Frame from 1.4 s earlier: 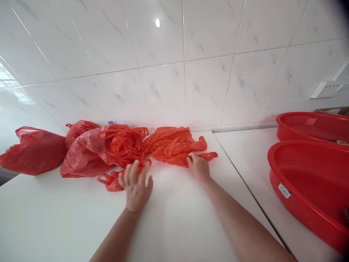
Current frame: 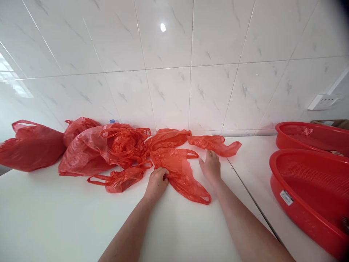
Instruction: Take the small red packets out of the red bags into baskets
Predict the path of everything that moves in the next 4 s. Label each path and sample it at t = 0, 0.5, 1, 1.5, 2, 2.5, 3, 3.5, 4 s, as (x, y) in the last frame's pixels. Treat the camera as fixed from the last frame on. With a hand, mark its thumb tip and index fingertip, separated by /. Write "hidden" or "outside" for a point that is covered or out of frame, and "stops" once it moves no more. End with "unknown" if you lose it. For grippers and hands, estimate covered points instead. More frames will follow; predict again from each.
thin red plastic bag: (179, 172) (180, 163) (174, 164) (174, 167) (185, 166) (181, 171) (181, 176) (181, 178) (185, 173)
left hand: (163, 179)/(169, 178) (167, 177)/(171, 175) (179, 176)/(176, 170) (158, 165)/(159, 166) (170, 173)/(169, 158) (168, 169)/(166, 172) (161, 168)/(161, 169) (156, 165)/(162, 167) (158, 165)/(162, 162)
right hand: (199, 158)/(203, 151) (194, 157)/(183, 159) (168, 183)/(166, 171) (191, 165)/(191, 163) (202, 154)/(202, 154) (201, 152)/(206, 144) (191, 181)/(193, 183) (205, 188)/(198, 184) (264, 189)/(262, 173)

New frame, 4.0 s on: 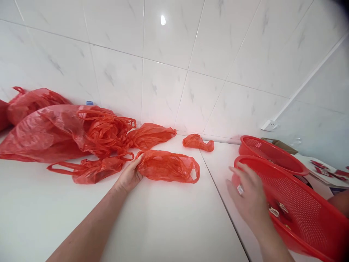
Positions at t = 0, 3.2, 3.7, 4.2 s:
bunch of small red packets: (278, 210) hidden hidden (218, 168)

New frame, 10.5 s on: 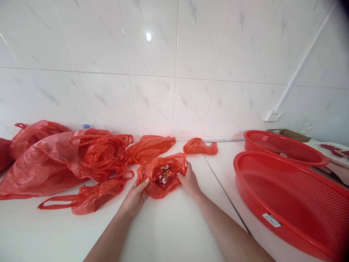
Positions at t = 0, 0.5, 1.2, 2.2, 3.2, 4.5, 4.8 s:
thin red plastic bag: (162, 175) (163, 175) (168, 169) (169, 176) (176, 189) (169, 182) (168, 180)
bunch of small red packets: (163, 175) (163, 174) (168, 170) (173, 177) (176, 186) hidden hidden
left hand: (150, 179)/(151, 170) (151, 178)/(151, 170) (146, 178)/(141, 165) (156, 191)/(156, 189) (160, 189)/(155, 167) (139, 173)/(139, 178) (138, 173)/(140, 169)
right hand: (180, 173)/(185, 161) (180, 170)/(185, 159) (199, 162)/(197, 162) (181, 170)/(181, 165) (187, 167)/(186, 169) (196, 161)/(195, 165) (193, 163)/(186, 160)

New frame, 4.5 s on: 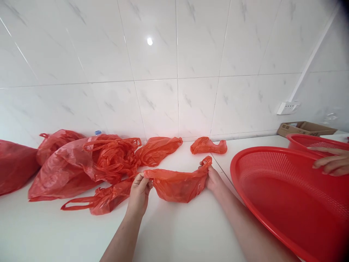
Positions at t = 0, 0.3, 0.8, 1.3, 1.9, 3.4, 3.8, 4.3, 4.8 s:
thin red plastic bag: (177, 183) (176, 181) (176, 183) (176, 195) (177, 204) (181, 202) (182, 199) (190, 187) (187, 199)
left hand: (148, 175)/(148, 179) (147, 175)/(148, 171) (167, 183)/(168, 177) (163, 179)/(166, 177) (178, 186)/(177, 179) (175, 190)/(177, 192) (171, 188)/(175, 190) (177, 194)/(176, 195) (184, 205)/(189, 188)
right hand: (204, 161)/(203, 165) (201, 163)/(194, 160) (197, 166)/(196, 166) (187, 166)/(181, 179) (174, 184)/(170, 182) (180, 182)/(178, 181) (187, 173)/(186, 171) (202, 168)/(200, 167) (185, 175)/(184, 172)

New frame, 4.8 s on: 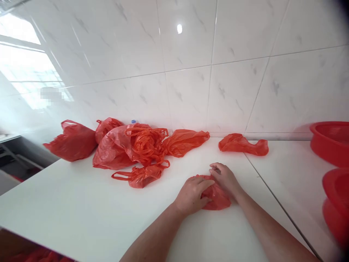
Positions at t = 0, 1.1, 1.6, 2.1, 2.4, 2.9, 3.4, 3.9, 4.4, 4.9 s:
knotted red plastic bag: (145, 175) (81, 217) outside hidden hidden hidden hidden hidden hidden hidden
thin red plastic bag: (213, 194) (102, 220) outside hidden hidden hidden hidden hidden hidden hidden
crumpled red plastic bag: (241, 144) (241, 144) (241, 144) (241, 144) (246, 144) (216, 159) (205, 163) (212, 165) (203, 171) (202, 163)
left hand: (209, 198)/(217, 184) (101, 224)/(95, 222) outside unknown

